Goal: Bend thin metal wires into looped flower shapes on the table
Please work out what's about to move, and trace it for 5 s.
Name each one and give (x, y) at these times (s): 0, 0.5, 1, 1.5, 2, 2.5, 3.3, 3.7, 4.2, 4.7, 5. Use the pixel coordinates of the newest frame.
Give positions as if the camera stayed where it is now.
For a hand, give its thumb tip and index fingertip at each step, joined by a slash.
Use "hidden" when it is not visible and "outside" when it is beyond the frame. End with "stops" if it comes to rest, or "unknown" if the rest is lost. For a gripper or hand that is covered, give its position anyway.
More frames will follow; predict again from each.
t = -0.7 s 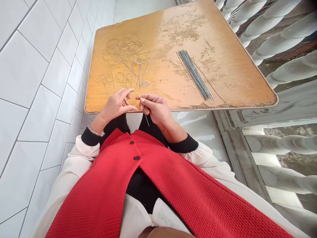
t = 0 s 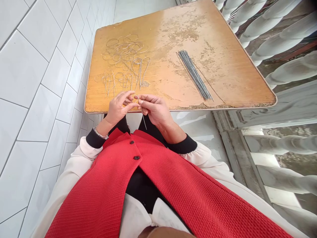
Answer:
thin metal wire: (141, 107) (140, 105) (137, 101) (136, 101) (135, 102) (134, 101) (135, 101) stops
left hand: (139, 105)/(135, 93) (138, 106)/(135, 88) (128, 90)/(131, 99) (128, 90)/(133, 99) (124, 87)/(130, 103) (125, 86)/(126, 100) (128, 86)/(129, 100) (128, 85)/(129, 97) (135, 97)/(135, 96) (136, 98)/(135, 101) (135, 96)/(134, 100)
right hand: (136, 100)/(136, 100) (136, 101)/(135, 100) (138, 95)/(138, 101) (138, 96)/(140, 102) (137, 95)/(138, 103) (140, 94)/(136, 101) (135, 98)/(140, 102) (135, 97)/(140, 100) (137, 93)/(141, 99) (136, 98)/(142, 102) (136, 98)/(140, 102)

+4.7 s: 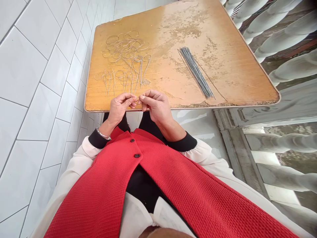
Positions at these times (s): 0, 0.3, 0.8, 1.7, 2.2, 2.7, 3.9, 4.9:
thin metal wire: (138, 99) (137, 98) (138, 99) (141, 106) (140, 107) (141, 106) (138, 100) (137, 104)
left hand: (137, 96)/(136, 99) (136, 94)/(134, 99) (135, 94)/(134, 99) (137, 105)/(136, 85) (138, 105)/(135, 87) (131, 97)/(131, 86) (136, 102)/(135, 102) (135, 96)/(133, 100)
right hand: (137, 96)/(142, 100) (137, 96)/(140, 100) (137, 94)/(141, 101) (135, 96)/(139, 100) (135, 98)/(137, 99) (136, 95)/(138, 98) (134, 95)/(138, 95) (133, 99)/(136, 98)

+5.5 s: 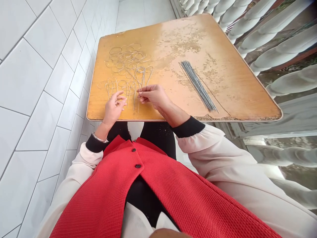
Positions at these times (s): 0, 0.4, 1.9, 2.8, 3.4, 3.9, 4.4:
thin metal wire: hidden hidden (205, 96) (169, 96) (136, 92) (134, 82) (135, 82)
left hand: (126, 98)/(123, 92) (126, 102)/(125, 95) (130, 109)/(133, 108) (124, 96)/(125, 89) (124, 84)/(119, 90) (125, 81)/(124, 85) (128, 79)/(130, 84)
right hand: (135, 94)/(138, 93) (146, 91)/(144, 87) (205, 96)/(209, 96) (174, 98)/(171, 96) (143, 103)/(146, 104) (141, 82)/(142, 89) (141, 82)/(141, 87)

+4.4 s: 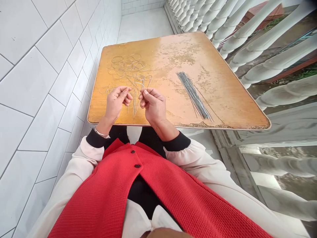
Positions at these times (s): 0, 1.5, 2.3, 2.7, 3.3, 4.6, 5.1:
thin metal wire: (135, 89) (134, 96) (136, 103) (135, 107) (135, 110) (135, 108) (135, 102)
left hand: (129, 86)/(131, 90) (128, 96)/(131, 96) (130, 96)/(131, 98) (130, 102)/(130, 97) (133, 103)/(130, 105) (128, 96)/(130, 91) (135, 94)/(136, 97)
right hand: (141, 88)/(141, 93) (135, 97)/(136, 99) (134, 100)/(136, 106) (133, 102)/(136, 106) (133, 107)/(134, 108) (134, 106)/(136, 110) (137, 98)/(137, 105)

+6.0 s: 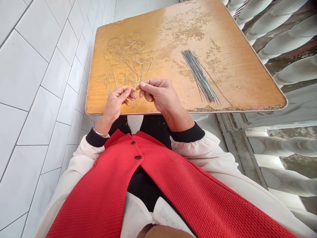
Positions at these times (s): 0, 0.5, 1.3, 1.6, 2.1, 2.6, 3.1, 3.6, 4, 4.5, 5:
thin metal wire: (138, 89) (139, 91) (140, 91) (140, 91) (141, 101) (136, 98) (139, 98) (139, 103) (139, 102) (139, 99) (139, 98)
left hand: (131, 85)/(134, 92) (134, 87)/(137, 93) (141, 103)/(142, 102) (141, 102)/(141, 101) (140, 100)/(140, 103) (131, 87)/(131, 93) (132, 93)/(129, 87) (135, 97)/(136, 97) (136, 97)/(134, 98) (138, 99)/(134, 102) (136, 98)/(136, 101)
right hand: (136, 81)/(139, 90) (140, 78)/(140, 87) (139, 78)/(141, 86) (145, 77)/(140, 88) (138, 94)/(140, 99) (135, 96)/(138, 99) (136, 93)/(140, 99) (137, 95)/(140, 99) (138, 95)/(139, 97) (138, 97)/(139, 99) (137, 99)/(136, 99)

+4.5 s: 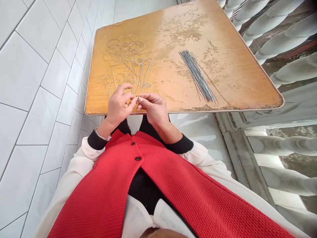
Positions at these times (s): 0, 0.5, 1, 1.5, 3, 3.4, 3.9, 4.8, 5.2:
left hand: (137, 99)/(133, 102) (135, 98)/(135, 101) (130, 90)/(129, 90) (131, 91)/(129, 93) (135, 91)/(133, 95) (130, 90)/(129, 95) (129, 89)/(128, 95) (132, 90)/(133, 96) (131, 91)/(132, 96)

